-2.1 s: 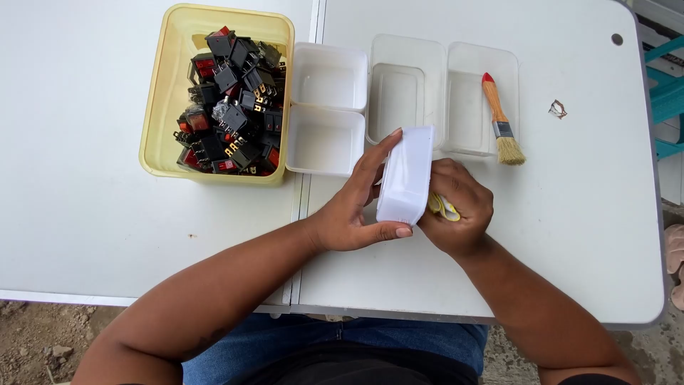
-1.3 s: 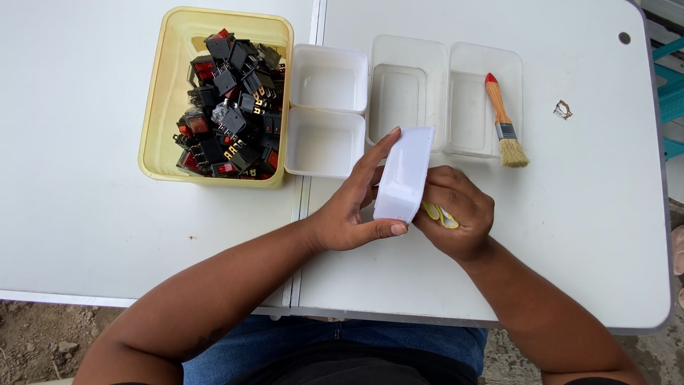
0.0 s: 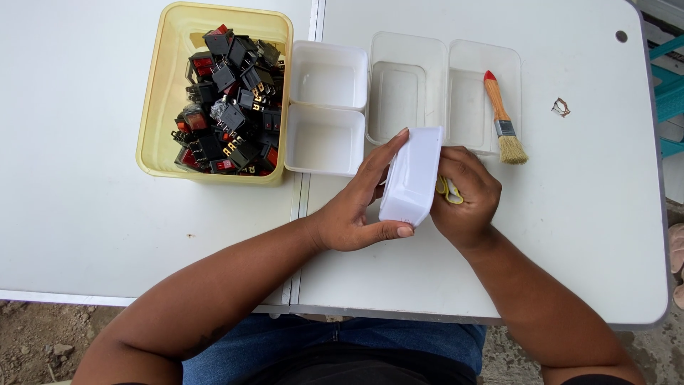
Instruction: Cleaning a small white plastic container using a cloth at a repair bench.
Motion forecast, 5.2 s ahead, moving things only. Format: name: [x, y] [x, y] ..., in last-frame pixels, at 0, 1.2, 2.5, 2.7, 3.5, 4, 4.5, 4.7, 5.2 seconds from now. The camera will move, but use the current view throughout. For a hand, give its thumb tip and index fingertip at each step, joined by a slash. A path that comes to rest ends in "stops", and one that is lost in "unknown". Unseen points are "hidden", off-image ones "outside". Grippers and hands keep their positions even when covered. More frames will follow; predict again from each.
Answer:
small white plastic container: [411, 176] [409, 179] [407, 175] [411, 172] [416, 188] [402, 171] [415, 176] [419, 184] [424, 196]
white cloth with yellow trim: [449, 190] [446, 214] [444, 209] [452, 177] [446, 208] [463, 156] [475, 173] [479, 151] [474, 186]
left hand: [413, 234]/[404, 133] [408, 235]/[402, 135] [409, 229]/[402, 129] [415, 229]/[407, 130] [410, 243]/[412, 143] [405, 213]/[387, 120] [412, 225]/[404, 135] [415, 235]/[409, 142] [421, 249]/[420, 152]
right hand: [418, 168]/[425, 164] [405, 211]/[418, 198] [403, 204]/[417, 194] [424, 157]/[429, 158] [407, 230]/[403, 206] [451, 150]/[462, 141] [464, 176]/[477, 160] [470, 143]/[477, 129] [475, 198]/[470, 181]

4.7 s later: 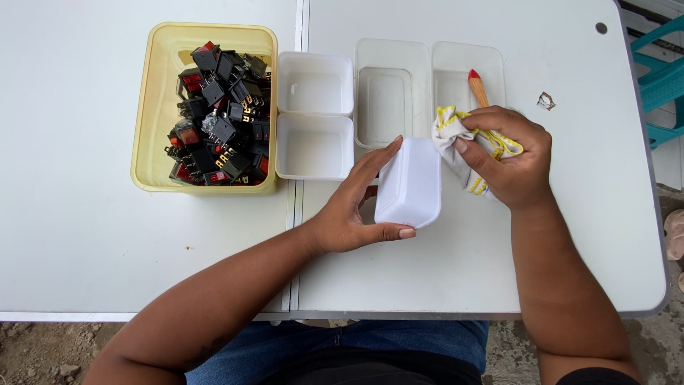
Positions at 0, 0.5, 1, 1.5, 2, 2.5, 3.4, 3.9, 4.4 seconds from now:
small white plastic container: [409, 183] [416, 195] [420, 197] [416, 195] [417, 194] [420, 200] [409, 214] [415, 223] [413, 214]
white cloth with yellow trim: [468, 148] [465, 183] [475, 157] [476, 204] [471, 184] [493, 141] [408, 205] [417, 202] [418, 227]
left hand: [409, 234]/[398, 143] [415, 247]/[409, 151] [420, 250]/[411, 155] [417, 246]/[406, 154] [416, 244]/[406, 153] [419, 254]/[413, 158] [417, 253]/[410, 169] [413, 261]/[410, 177] [411, 263]/[407, 180]
right hand: [458, 140]/[465, 127] [467, 194]/[461, 178] [466, 162]/[462, 148] [471, 222]/[456, 209] [461, 195]/[451, 178] [479, 131]/[486, 116] [410, 211]/[398, 206] [418, 215]/[406, 203] [416, 244]/[406, 233]

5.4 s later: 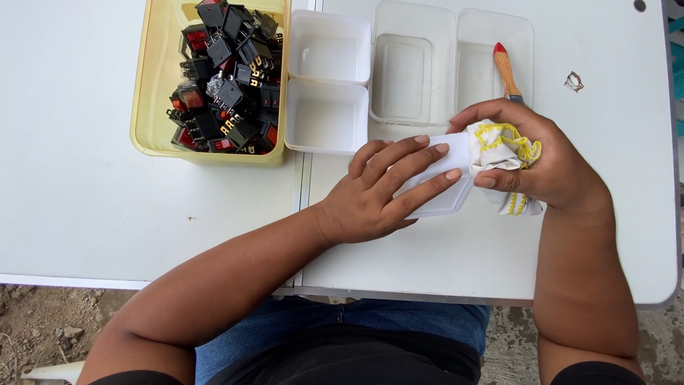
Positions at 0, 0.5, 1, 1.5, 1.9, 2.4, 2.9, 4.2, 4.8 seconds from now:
small white plastic container: [437, 178] [427, 172] [427, 146] [413, 147] [416, 148] [413, 165] [408, 158] [436, 166] [416, 135]
white cloth with yellow trim: [504, 160] [482, 154] [517, 119] [444, 125] [453, 119] [447, 119] [446, 130] [526, 159] [450, 142]
left hand: [427, 189]/[451, 173] [433, 225]/[430, 164] [411, 198]/[416, 157] [405, 191]/[406, 162] [408, 190]/[408, 165] [406, 195]/[411, 160] [402, 194]/[411, 154] [403, 209]/[420, 176] [399, 185]/[405, 149]
right hand: [478, 181]/[460, 124] [481, 144]/[443, 118] [497, 129]/[570, 106] [449, 139]/[439, 139] [455, 135]/[445, 134] [448, 144]/[439, 150] [446, 158]/[435, 158] [545, 169]/[558, 137] [426, 160]/[448, 125]

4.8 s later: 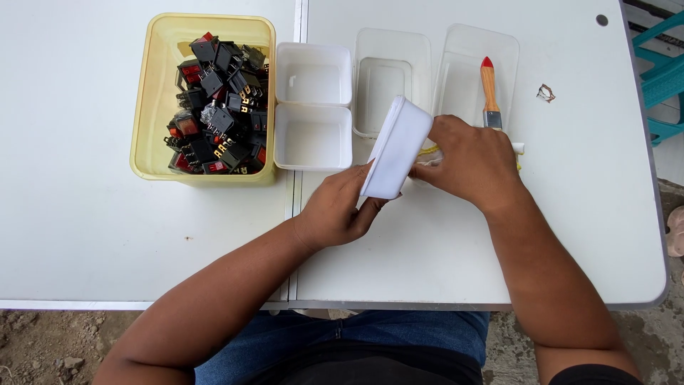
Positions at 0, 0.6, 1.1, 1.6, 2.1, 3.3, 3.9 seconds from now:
white cloth with yellow trim: [432, 153] [433, 150] [505, 140] [507, 141] [426, 151] [432, 147] [430, 160]
left hand: [385, 195]/[387, 161] [379, 186]/[379, 151] [381, 182]/[381, 142] [383, 185]/[385, 145] stops
right hand: [410, 171]/[429, 137] [412, 147]/[427, 112] [405, 148]/[421, 141] [409, 143]/[427, 119] [408, 149]/[427, 133] [415, 146]/[432, 109] [412, 152]/[428, 140]

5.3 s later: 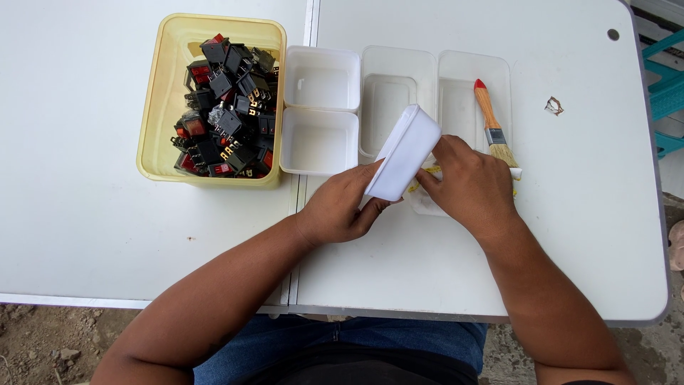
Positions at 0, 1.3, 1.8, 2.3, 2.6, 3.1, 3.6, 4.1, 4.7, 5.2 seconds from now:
small white plastic container: [403, 153] [404, 151] [401, 146] [415, 166] [393, 145] [392, 141] [390, 142] [404, 150] [409, 147] [402, 141]
white cloth with yellow trim: [433, 190] [441, 193] [454, 176] [468, 170] [421, 186] [412, 187] [427, 158] [444, 150] [418, 173] [448, 120]
left hand: [388, 197]/[393, 155] [388, 195]/[394, 155] [390, 195]/[385, 137] [398, 214]/[397, 159] [385, 195]/[369, 135] [368, 181]/[371, 128] [372, 184]/[378, 127] [388, 197]/[391, 141] [396, 201]/[405, 155] [382, 191]/[379, 139]
right hand: [417, 172]/[434, 148] [423, 168]/[440, 132] [443, 136]/[468, 122] [502, 183]/[524, 175] [394, 238]/[427, 213] [405, 204]/[398, 207] [421, 172]/[418, 166] [433, 172]/[433, 160] [417, 205]/[410, 186] [446, 147]/[450, 127]

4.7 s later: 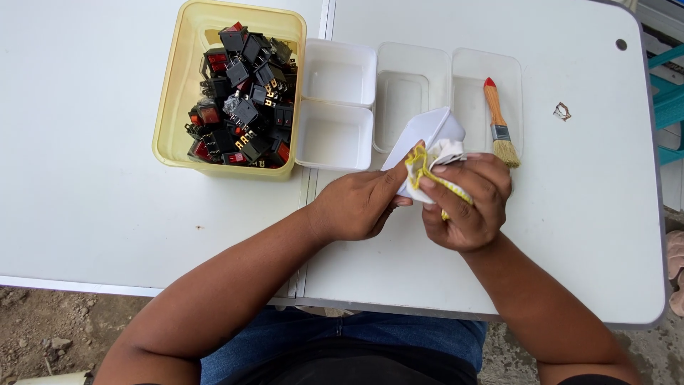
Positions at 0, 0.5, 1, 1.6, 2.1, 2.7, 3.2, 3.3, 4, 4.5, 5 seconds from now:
small white plastic container: [422, 144] [416, 137] [394, 127] [393, 126] [391, 115] [374, 106] [394, 121] [376, 111] [392, 122] [374, 113] [400, 128]
white cloth with yellow trim: [431, 170] [463, 119] [436, 139] [384, 190] [391, 177] [381, 176] [383, 199] [384, 183] [394, 197] [394, 181] [390, 207]
left hand: [406, 198]/[418, 152] [393, 187]/[394, 135] [365, 177]/[363, 123] [365, 162]/[363, 117] [363, 153]/[364, 108] [344, 152]/[337, 99] [370, 174]/[367, 122] [355, 168]/[347, 116] [365, 176]/[363, 123] [336, 175]/[329, 116] [364, 182]/[367, 128]
right hand: [427, 201]/[422, 183] [459, 145]/[465, 126] [434, 161]/[438, 150] [382, 204]/[371, 207] [393, 193]/[385, 192] [383, 188]/[373, 186] [389, 193]/[382, 192] [390, 187]/[383, 185] [404, 191]/[395, 189] [401, 184]/[393, 183] [399, 205]/[393, 204]

